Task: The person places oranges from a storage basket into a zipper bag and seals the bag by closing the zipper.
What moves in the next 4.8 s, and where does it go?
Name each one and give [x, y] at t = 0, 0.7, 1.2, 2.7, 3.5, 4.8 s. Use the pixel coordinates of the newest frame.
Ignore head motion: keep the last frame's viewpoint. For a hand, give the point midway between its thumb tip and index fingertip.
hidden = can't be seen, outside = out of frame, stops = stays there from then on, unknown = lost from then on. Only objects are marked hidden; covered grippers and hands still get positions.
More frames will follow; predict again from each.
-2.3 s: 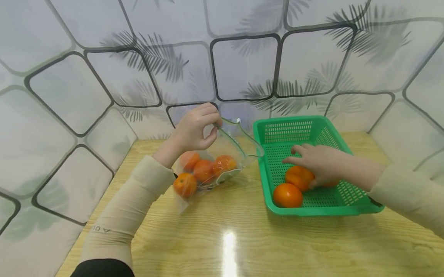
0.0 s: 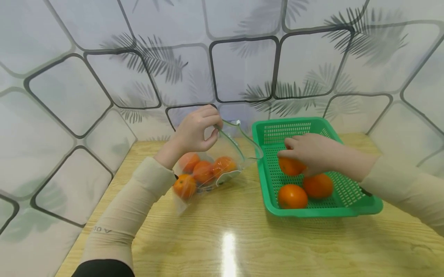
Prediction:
orange: [292, 164] [280, 147] [274, 139] [245, 137] [240, 155] [239, 156]
right hand: [292, 165] [281, 147] [275, 141] [245, 141] [244, 148] [271, 146]

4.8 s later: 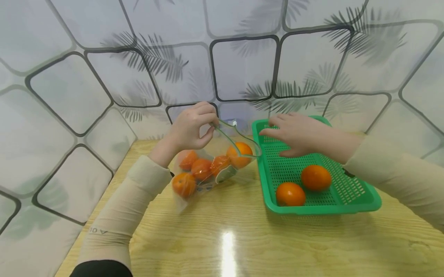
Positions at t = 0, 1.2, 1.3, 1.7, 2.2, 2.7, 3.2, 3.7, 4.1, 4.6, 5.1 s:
orange: [316, 178] [316, 178] [316, 178] [316, 178] [316, 178] [313, 178] [313, 178] [313, 177] [308, 169] [300, 159] [293, 150]
right hand: [271, 145] [298, 162] [299, 163] [303, 168] [307, 176] [311, 179] [309, 180] [310, 178] [307, 172] [300, 160] [293, 152]

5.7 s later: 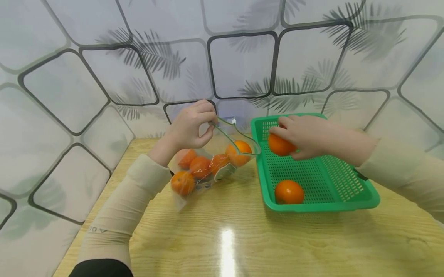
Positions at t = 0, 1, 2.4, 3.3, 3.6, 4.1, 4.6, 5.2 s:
orange: [282, 142] [262, 136] [238, 134] [233, 138] [231, 137] [229, 135] [225, 133] [221, 134]
left hand: [213, 125] [213, 126] [214, 125] [214, 126] [213, 126] [212, 123] [207, 120] [204, 120]
right hand: [282, 143] [261, 138] [239, 136] [233, 137] [233, 135] [235, 134] [244, 130] [270, 138]

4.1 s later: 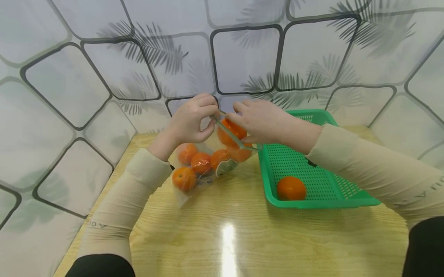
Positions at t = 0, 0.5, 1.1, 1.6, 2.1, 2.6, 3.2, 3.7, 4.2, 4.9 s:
orange: [232, 132] [228, 129] [224, 131] [202, 143] stops
right hand: [238, 130] [247, 126] [273, 134] [279, 141] [287, 152] [291, 165] [292, 176] [292, 183] [290, 186] [288, 191]

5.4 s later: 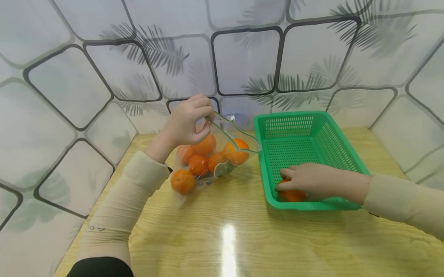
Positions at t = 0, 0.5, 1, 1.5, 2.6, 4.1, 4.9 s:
orange: [292, 191] [291, 187] [288, 177] [289, 161] [278, 139] [246, 132] [237, 134]
right hand: [288, 193] [289, 190] [287, 180] [288, 164] [278, 142] [246, 136] [234, 140]

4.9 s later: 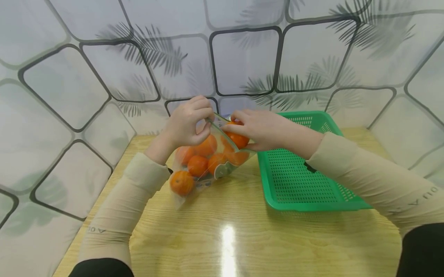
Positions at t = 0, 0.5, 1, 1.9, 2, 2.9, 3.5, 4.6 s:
clear zipper bag with green seal: [212, 155] [211, 155] [212, 156] [209, 154] [209, 154] [210, 150] [211, 143] [222, 132]
orange: [237, 155] [237, 155] [237, 155] [233, 149] [233, 149] [231, 155] [219, 146] [210, 127]
orange: [236, 135] [213, 144] [196, 156] [194, 168] [192, 170] [192, 174] hidden hidden
left hand: [210, 122] [210, 122] [210, 121] [211, 114] [209, 114] [193, 107] [187, 108] [180, 111]
right hand: [233, 140] [236, 136] [240, 136] [239, 129] [239, 129] [238, 125] [238, 108] [258, 96]

